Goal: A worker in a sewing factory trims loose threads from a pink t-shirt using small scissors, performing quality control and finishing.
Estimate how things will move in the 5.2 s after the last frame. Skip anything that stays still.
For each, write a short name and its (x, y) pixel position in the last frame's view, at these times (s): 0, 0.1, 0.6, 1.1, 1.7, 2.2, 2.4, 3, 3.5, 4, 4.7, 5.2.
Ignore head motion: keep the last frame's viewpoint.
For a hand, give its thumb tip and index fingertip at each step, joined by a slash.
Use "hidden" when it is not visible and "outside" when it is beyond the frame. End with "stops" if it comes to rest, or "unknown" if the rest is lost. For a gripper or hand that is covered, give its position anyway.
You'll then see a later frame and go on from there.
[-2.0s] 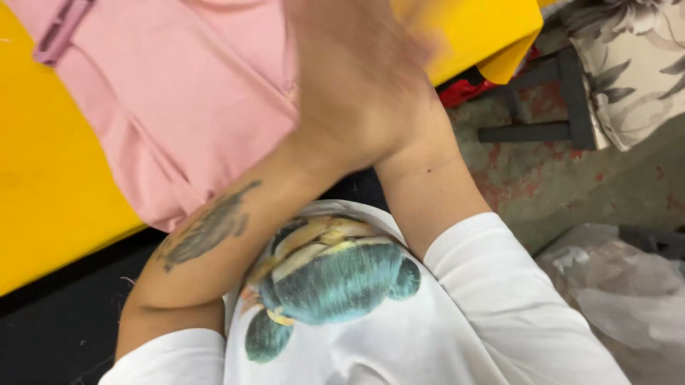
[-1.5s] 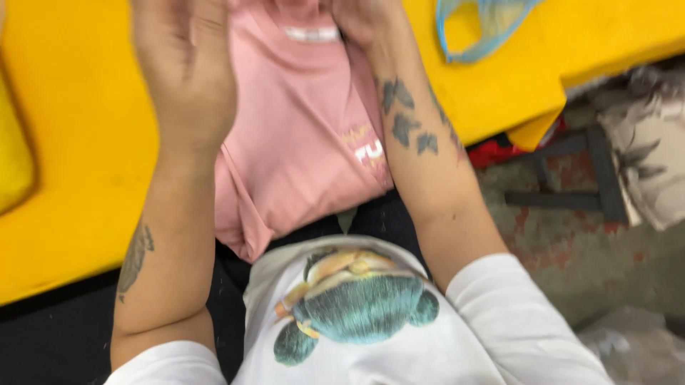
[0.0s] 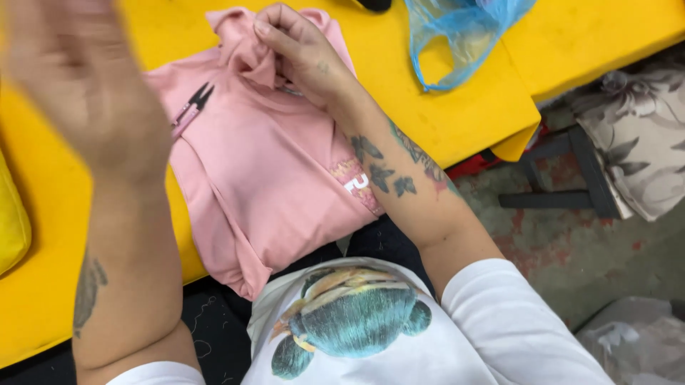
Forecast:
pink t-shirt: (268, 155) (267, 155) (281, 155) (295, 186) (279, 162) (267, 154) stops
small pink thread snips with black blades: (188, 113) (188, 113) (188, 113) (188, 113) hidden hidden hidden hidden (243, 84) stops
left hand: outside (62, 121)/(58, 61) (385, 276)/(401, 218) unknown
right hand: (257, 25)/(262, 37) (264, 28)/(269, 43) (269, 107)/(269, 112) (305, 111)/(305, 110) (306, 6)/(309, 12) (276, 26)/(270, 26) (280, 35)/(275, 34) (267, 54)/(263, 57) (270, 53)/(264, 54) stops

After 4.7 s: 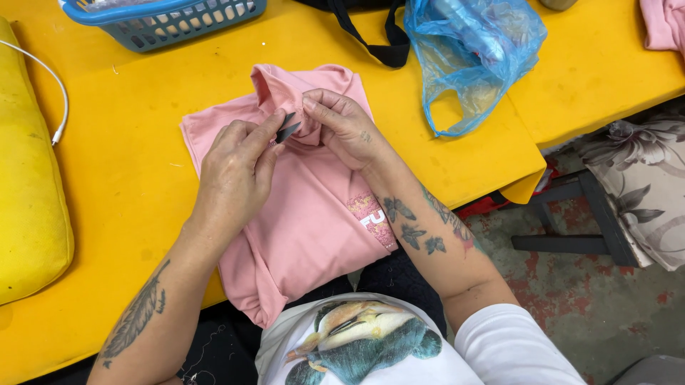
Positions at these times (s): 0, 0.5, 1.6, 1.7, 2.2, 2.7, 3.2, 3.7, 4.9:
small pink thread snips with black blades: (280, 133) (281, 131) (277, 128) (276, 129) (274, 131) (277, 141) (257, 135) (280, 131) (254, 105)
left hand: (277, 145)/(282, 115) (278, 142)/(283, 112) (274, 140)/(278, 114) (274, 139)/(277, 114) (271, 141)/(275, 114) (290, 124)/(290, 106) (278, 107)/(281, 108) (294, 116)/(295, 112) (265, 109)/(260, 95)

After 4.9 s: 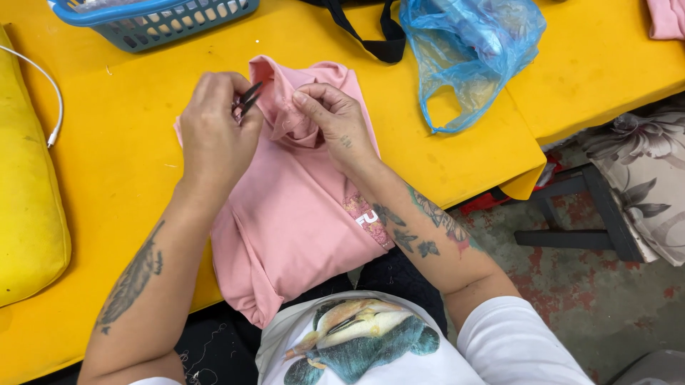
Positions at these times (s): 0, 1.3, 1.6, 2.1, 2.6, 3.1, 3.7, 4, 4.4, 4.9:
small pink thread snips with black blades: (242, 105) (246, 103) (258, 123) (304, 189) (266, 129) (267, 129) (278, 137) (264, 134) (266, 131) (270, 131)
left hand: (254, 109)/(247, 95) (261, 104)/(253, 95) (277, 117)/(278, 108) (316, 187)/(317, 164) (278, 138)/(264, 104) (277, 136)/(266, 102) (290, 147)/(282, 112) (273, 143)/(264, 109) (276, 140)/(265, 107) (283, 140)/(272, 108)

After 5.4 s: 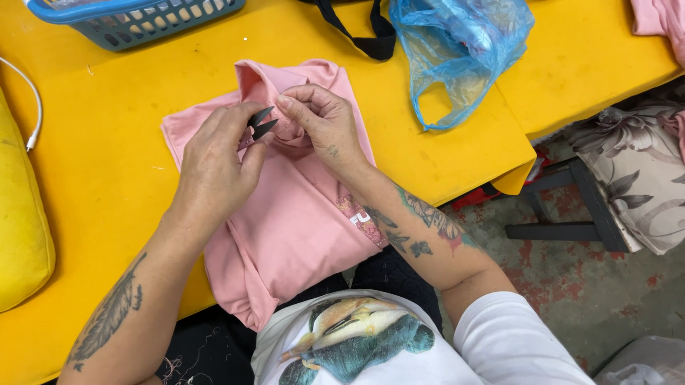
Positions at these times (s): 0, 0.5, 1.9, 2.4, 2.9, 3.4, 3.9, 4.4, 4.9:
small pink thread snips with black blades: (253, 130) (293, 158) (259, 134) (263, 135) (259, 135) (275, 146) (259, 137) (259, 137) (266, 136)
left hand: (270, 134)/(266, 106) (292, 167)/(295, 151) (264, 144)/(258, 117) (269, 144)/(263, 119) (266, 144)/(260, 118) (283, 156)/(277, 130) (264, 147)/(257, 122) (265, 147)/(258, 123) (274, 144)/(266, 119)

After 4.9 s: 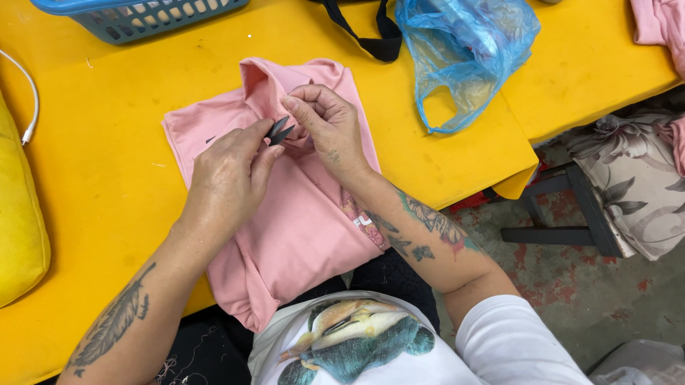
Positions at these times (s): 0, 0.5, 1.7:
small pink thread snips with black blades: (272, 137) (288, 145) (209, 84)
left hand: (281, 146)/(273, 120) (297, 153)/(293, 126) (248, 87)/(247, 89)
right hand: (286, 101)/(288, 98) (283, 104)/(284, 102) (302, 123)/(300, 115)

